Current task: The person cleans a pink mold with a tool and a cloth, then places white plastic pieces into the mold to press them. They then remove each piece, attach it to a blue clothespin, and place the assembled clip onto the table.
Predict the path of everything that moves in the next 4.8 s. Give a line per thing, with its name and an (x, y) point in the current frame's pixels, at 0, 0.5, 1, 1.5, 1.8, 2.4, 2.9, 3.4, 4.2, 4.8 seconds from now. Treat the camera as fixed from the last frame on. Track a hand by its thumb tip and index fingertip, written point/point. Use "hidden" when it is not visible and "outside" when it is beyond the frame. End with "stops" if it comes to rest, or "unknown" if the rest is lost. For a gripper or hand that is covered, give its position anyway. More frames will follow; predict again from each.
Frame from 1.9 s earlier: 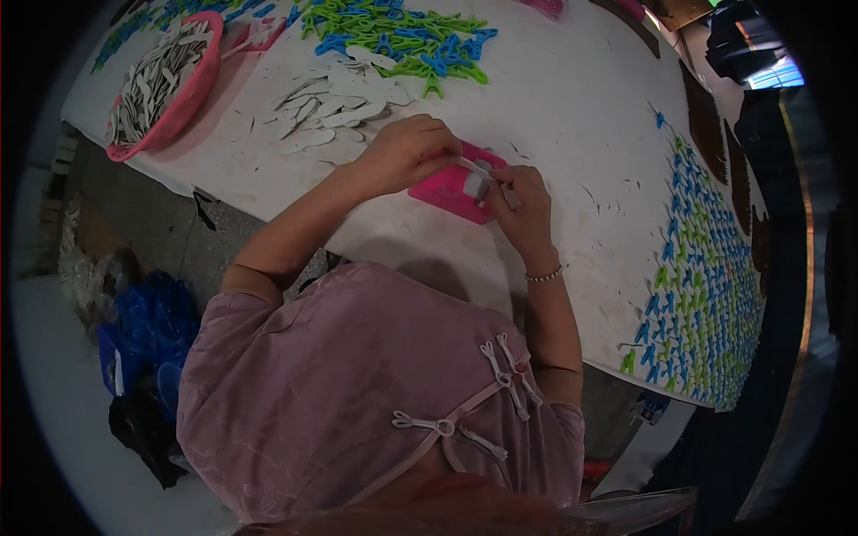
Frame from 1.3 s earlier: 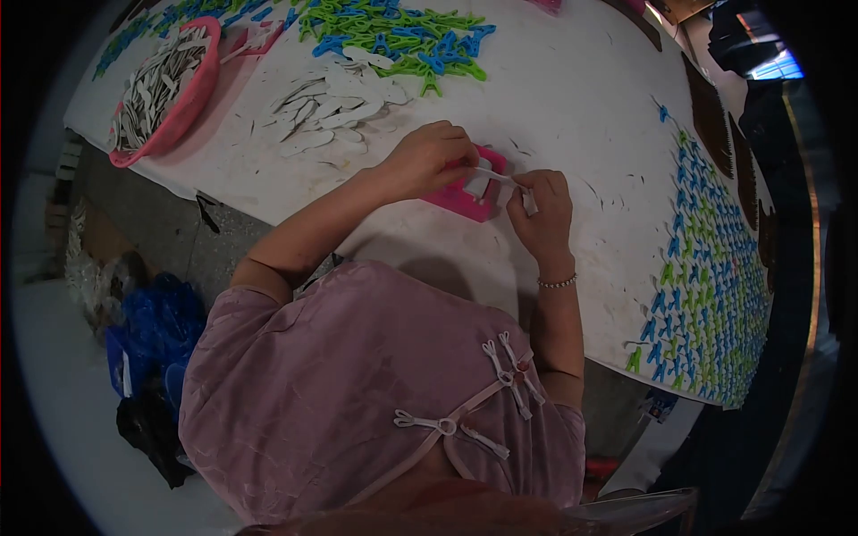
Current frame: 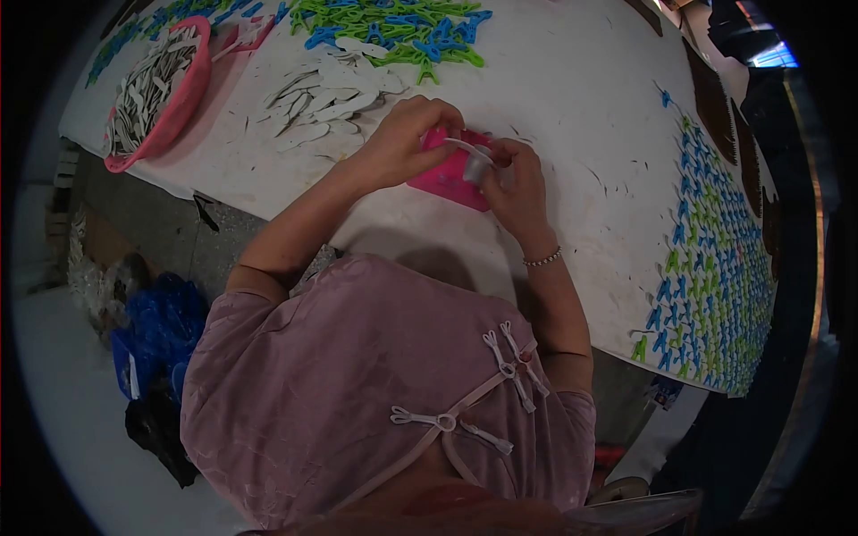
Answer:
white oblong flat piece: (471, 149) (490, 162) (517, 161) (448, 83) (443, 74) (459, 96) (465, 105) (511, 97) (667, 115) (669, 111)
green clothespin: hidden hidden hidden (464, 53) (481, 71) (513, 108) (483, 123) (543, 99) (670, 122) (671, 117)
left hand: (449, 149)/(455, 128) (464, 159)/(470, 140) (492, 173)/(505, 152) (450, 115)/(447, 80) (438, 102)/(436, 70) (450, 124)/(451, 90) (454, 133)/(457, 95) (457, 118)/(463, 88) (427, 84)/(428, 82) (430, 83)/(430, 81)
right hand: (486, 168)/(493, 147) (504, 179)/(511, 159) (533, 174)/(537, 146) (478, 69)/(474, 52) (484, 77)/(488, 69) (527, 129)/(536, 102) (505, 148)/(511, 124) (553, 122)/(558, 113) (667, 125)/(665, 122) (671, 119)/(666, 115)

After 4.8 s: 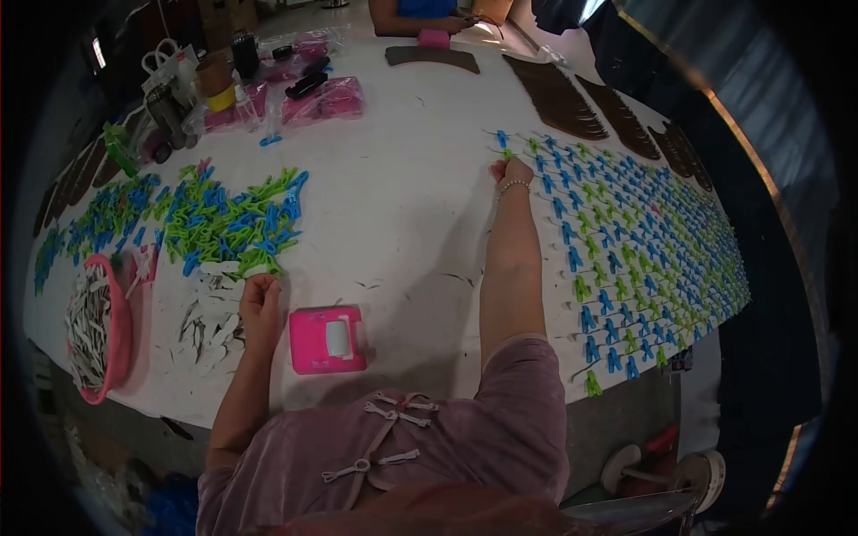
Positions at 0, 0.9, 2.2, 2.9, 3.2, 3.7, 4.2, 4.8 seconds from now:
white oblong flat piece: hidden (211, 278) (273, 305) (304, 341) (317, 342) (338, 339) (348, 328) (312, 336)
left hand: (273, 283)/(273, 280) (197, 272)/(194, 263) (254, 315)/(253, 309) (284, 343)/(283, 337) (288, 345)/(286, 338) (313, 344)/(310, 338) (336, 340)/(334, 335) (300, 352)/(294, 335)
right hand: (510, 158)/(504, 158) (428, 266)/(435, 253) (307, 313)/(299, 302) (327, 341)/(320, 334) (338, 341)/(332, 336) (360, 341)/(354, 338) (353, 333)/(342, 312) (328, 341)/(320, 318)

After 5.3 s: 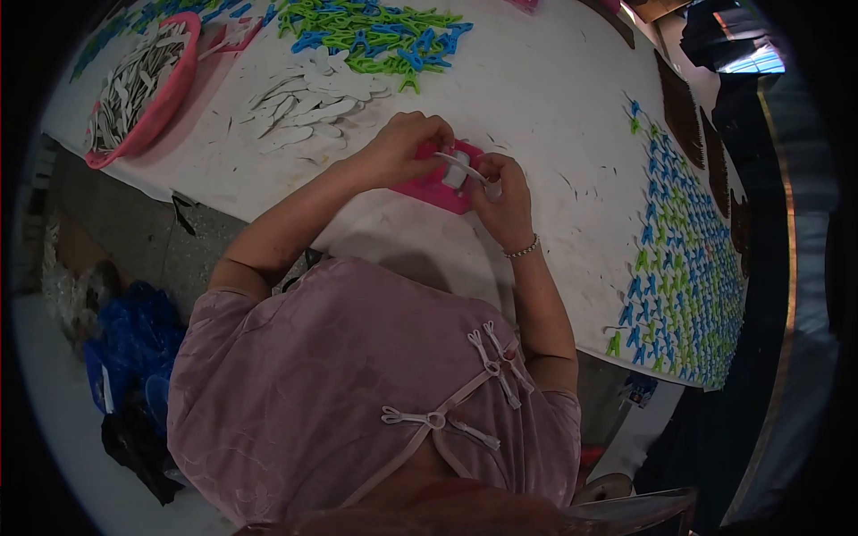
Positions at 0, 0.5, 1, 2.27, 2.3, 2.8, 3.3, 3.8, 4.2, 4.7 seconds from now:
white oblong flat piece: (465, 167) (484, 171) (460, 103) (438, 102) (437, 103) (460, 94) (604, 92) (623, 93) stops
blue clothespin: hidden hidden hidden (465, 122) (465, 122) (475, 107) (604, 98) (622, 97) stops
left hand: (441, 161)/(445, 144) (456, 170)/(462, 152) (450, 139)/(451, 112) (433, 132)/(439, 100) (433, 133)/(439, 101) (436, 118)/(441, 91) (421, 91)/(419, 89) stops
right hand: (474, 182)/(485, 159) (498, 185)/(506, 159) (498, 116)/(498, 91) (481, 135)/(499, 125) (480, 135)/(498, 125) (491, 121)/(504, 116) (603, 102)/(596, 100) (622, 99)/(612, 92) (626, 103)/(616, 96) (586, 87)/(595, 91)

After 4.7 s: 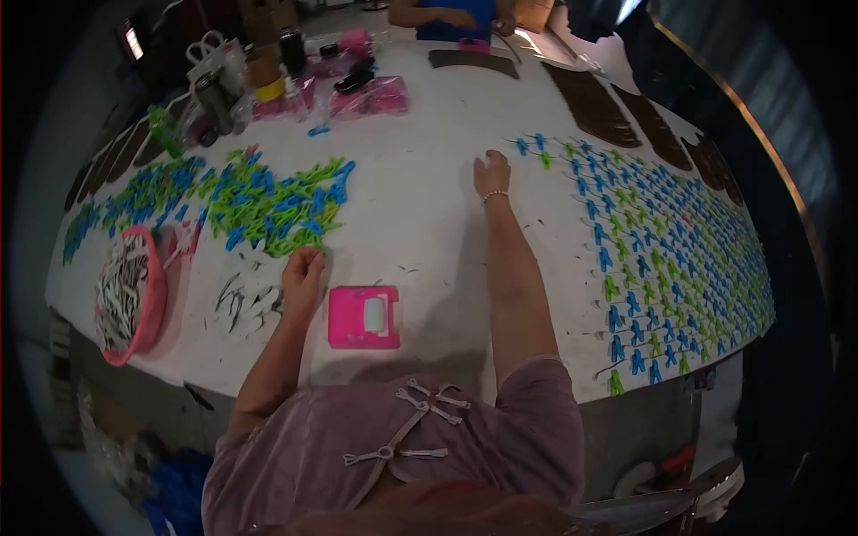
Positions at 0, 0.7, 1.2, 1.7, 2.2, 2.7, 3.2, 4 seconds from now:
white oblong flat piece: hidden hidden (248, 272) (335, 289) (348, 307) (361, 312) (379, 312) (375, 298)
left hand: (319, 256)/(319, 254) (247, 282)/(245, 271) (250, 287)/(247, 276) (315, 296)/(322, 286) (329, 306)/(331, 299) (338, 317)/(338, 308) (351, 317)/(350, 309) (359, 319)/(355, 311)
right hand: (476, 158)/(488, 155) (445, 264)/(452, 240) (433, 265)/(436, 247) (361, 291)/(353, 282) (370, 311)/(363, 304) (382, 316)/(376, 309) (397, 317)/(390, 309) (369, 314)/(370, 285)

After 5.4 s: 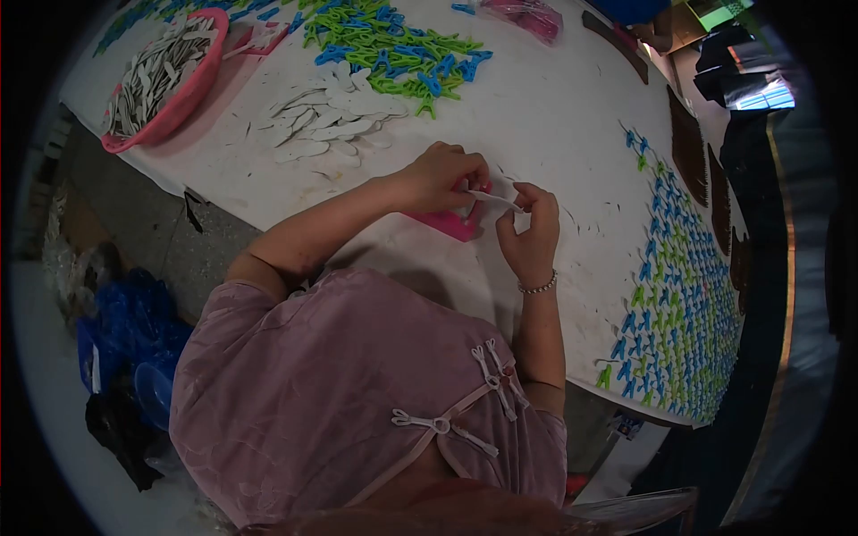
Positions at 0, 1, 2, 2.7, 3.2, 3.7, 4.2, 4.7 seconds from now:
white oblong flat piece: (495, 200) (444, 128) (467, 137) (605, 105) (615, 109) stops
green clothespin: hidden (465, 103) (482, 151) (610, 111) (618, 114) stops
left hand: (466, 200)/(477, 183) (441, 142)/(444, 115) (448, 158)/(458, 129) (436, 116)/(436, 114) stops
right hand: (509, 213)/(515, 186) (475, 113)/(482, 112) (495, 162)/(504, 156) (610, 115)/(608, 114) (621, 115)/(615, 112) (594, 115)/(607, 125) (604, 122)/(619, 138) (605, 122)/(622, 140)

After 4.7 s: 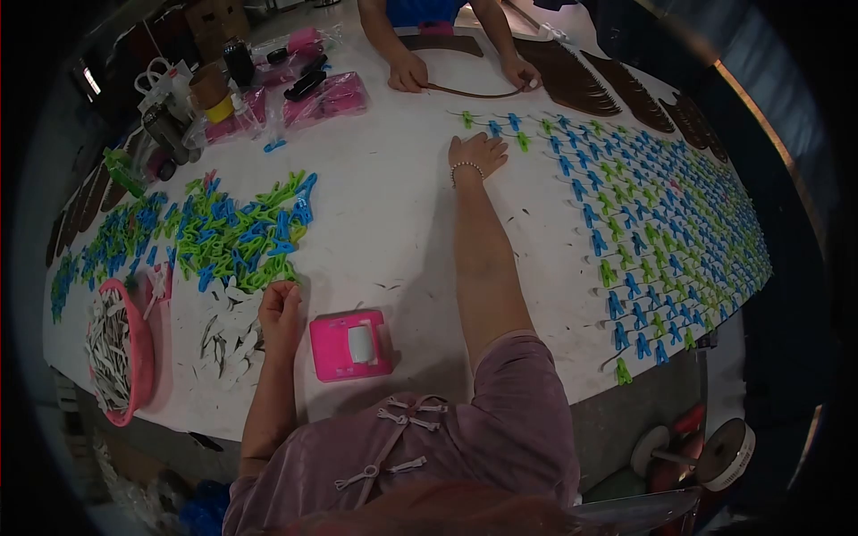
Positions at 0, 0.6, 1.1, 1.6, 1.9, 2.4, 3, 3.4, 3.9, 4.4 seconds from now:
white oblong flat piece: hidden hidden (225, 311) (245, 303) (303, 338) (328, 352) (355, 348) (366, 347) (364, 336) (338, 348)
right hand: (457, 140)/(486, 139) (447, 178)/(477, 160) (448, 242)/(468, 213) (417, 260)/(418, 240) (332, 331)/(320, 323) (354, 348)/(345, 342) (382, 348)/(374, 343) (390, 347)/(379, 342) (365, 348)/(354, 319) (352, 351)/(341, 329)

